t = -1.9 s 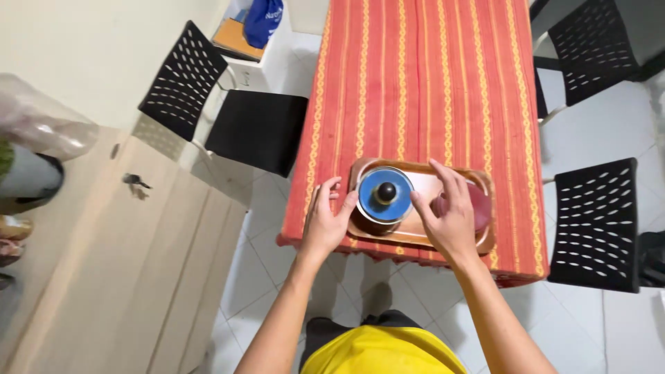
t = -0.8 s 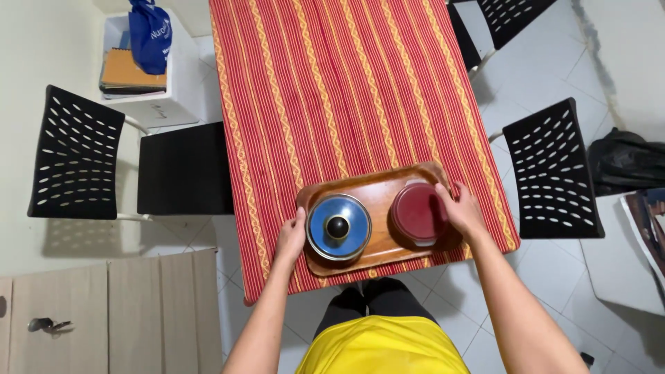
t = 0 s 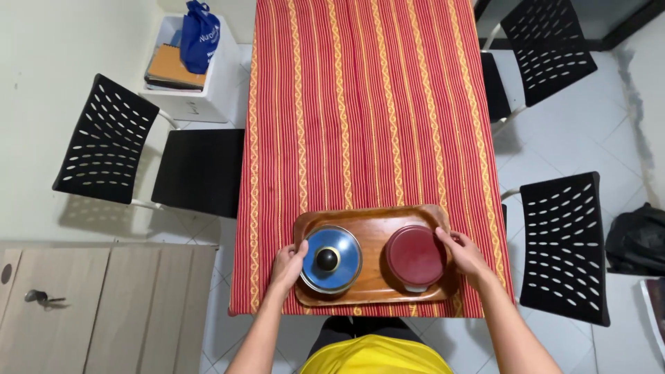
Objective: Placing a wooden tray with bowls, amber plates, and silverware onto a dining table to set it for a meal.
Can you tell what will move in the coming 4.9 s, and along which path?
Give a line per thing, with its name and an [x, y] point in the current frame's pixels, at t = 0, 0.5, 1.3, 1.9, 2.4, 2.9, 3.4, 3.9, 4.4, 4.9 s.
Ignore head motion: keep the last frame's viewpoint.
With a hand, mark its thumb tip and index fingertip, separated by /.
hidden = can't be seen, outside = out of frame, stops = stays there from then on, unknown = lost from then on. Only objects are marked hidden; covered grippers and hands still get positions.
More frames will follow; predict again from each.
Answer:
wooden tray with two lidded bowls: [374, 257] [375, 229] [361, 140] [365, 121] [366, 116] [368, 121] [367, 109] [369, 112] stops
left hand: [306, 241]/[302, 249] [307, 216]/[301, 222] [309, 106]/[301, 117] [319, 78]/[312, 93] [318, 69]/[311, 83] [328, 125]/[323, 130] [358, 128]/[340, 133] [361, 132]/[339, 133] [335, 127]/[325, 112] [328, 119]/[328, 106]
right hand: [439, 232]/[450, 234] [438, 205]/[453, 207] [420, 130]/[433, 142] [422, 116]/[430, 131] [422, 119]/[432, 131] [434, 104]/[447, 107] [404, 83]/[410, 80] [409, 87]/[411, 87] [415, 110]/[416, 110] [412, 128]/[415, 130]

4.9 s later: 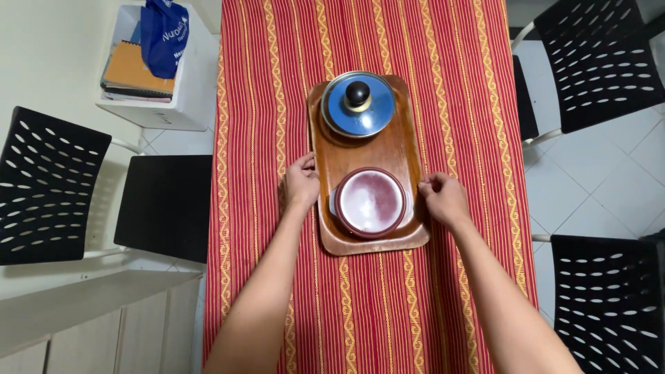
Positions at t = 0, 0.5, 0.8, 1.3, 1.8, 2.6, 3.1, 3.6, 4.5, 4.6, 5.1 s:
left hand: [311, 174]/[312, 154] [313, 175]/[314, 151] [313, 170]/[313, 147] [314, 185]/[313, 186] [317, 187]/[315, 181] [313, 227]/[312, 218] [290, 320]/[290, 307] outside outside outside outside
right hand: [422, 184]/[425, 184] [420, 187]/[424, 187] [420, 181]/[424, 180] [418, 185]/[421, 192] [421, 185]/[421, 192] [421, 218]/[430, 210] [392, 294]/[397, 275] outside outside outside outside

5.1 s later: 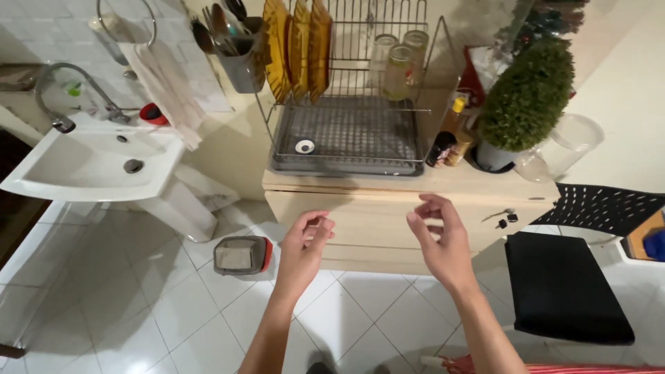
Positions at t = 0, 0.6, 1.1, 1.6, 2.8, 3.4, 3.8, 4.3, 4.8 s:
amber glass plate: [320, 50] [320, 50] [324, 43] [333, 48] outside outside outside outside outside
left hand: [329, 223]/[328, 215] [285, 142]/[283, 126] [296, 132]/[292, 103] [299, 135]/[298, 102] [423, 334]/[450, 322] outside outside outside outside
right hand: [410, 215]/[420, 199] [295, 88]/[320, 65] [295, 84]/[317, 30] [309, 76]/[319, 25] outside outside outside outside outside

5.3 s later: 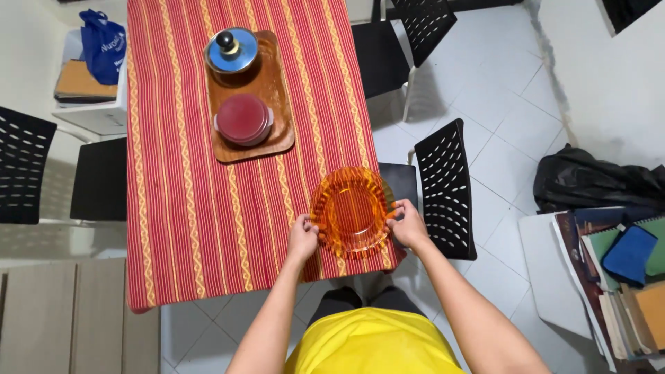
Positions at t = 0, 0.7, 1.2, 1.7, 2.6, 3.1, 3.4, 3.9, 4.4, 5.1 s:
amber glass plate: [353, 212] [349, 207] [352, 206] [350, 205] [340, 226] stops
left hand: [315, 227]/[312, 218] [315, 223]/[309, 213] [316, 225]/[309, 214] [315, 227]/[309, 220] [135, 373]/[133, 353] outside outside outside outside outside
right hand: [389, 221]/[394, 207] [386, 215]/[388, 198] [386, 213]/[388, 201] [387, 211]/[393, 200] [204, 300]/[199, 267] outside outside outside outside unknown

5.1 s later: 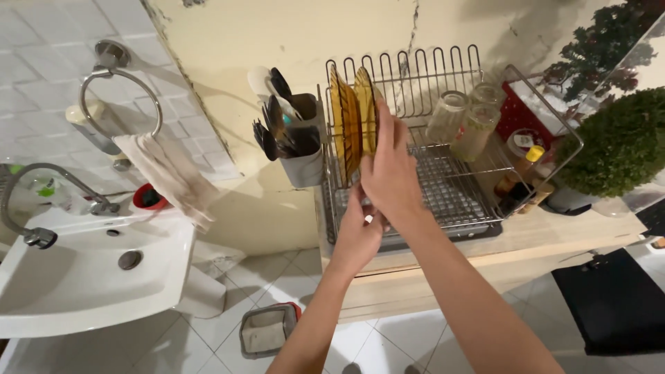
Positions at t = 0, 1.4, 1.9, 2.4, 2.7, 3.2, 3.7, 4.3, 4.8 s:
amber glass plate: [367, 116] outside outside hidden hidden hidden hidden hidden hidden
left hand: [382, 210]/[369, 178] [573, 347]/[570, 299] outside unknown
right hand: [368, 156]/[384, 98] outside unknown

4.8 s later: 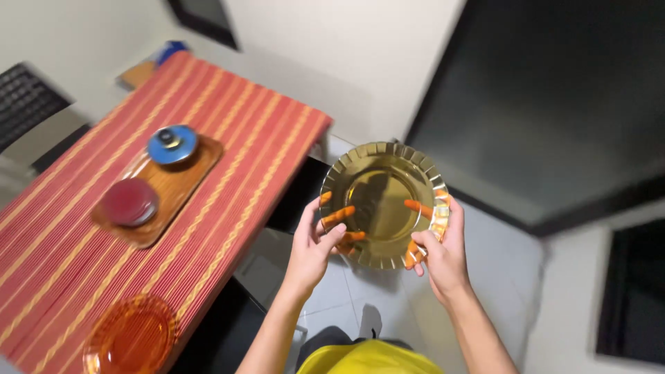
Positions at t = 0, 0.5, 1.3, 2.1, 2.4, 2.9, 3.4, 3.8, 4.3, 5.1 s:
amber glass plate: [383, 206] [282, 132] [267, 134] [269, 134] [269, 133] [269, 131] [263, 129] [263, 129] [263, 129] hidden
left hand: [342, 224]/[331, 194] [256, 166]/[244, 152] [252, 158]/[247, 156] [255, 159]/[245, 158] [255, 161]/[253, 162] [254, 161]/[249, 160] [253, 163]/[252, 163] [233, 141]/[231, 141] [163, 265]/[148, 265] outside
right hand: [419, 236]/[438, 193] [317, 132]/[317, 116] [296, 136]/[297, 131] [297, 137]/[299, 132] [298, 135]/[299, 131] [298, 135]/[300, 129] [303, 133]/[306, 138] [282, 112]/[279, 117] [203, 168]/[195, 170] outside

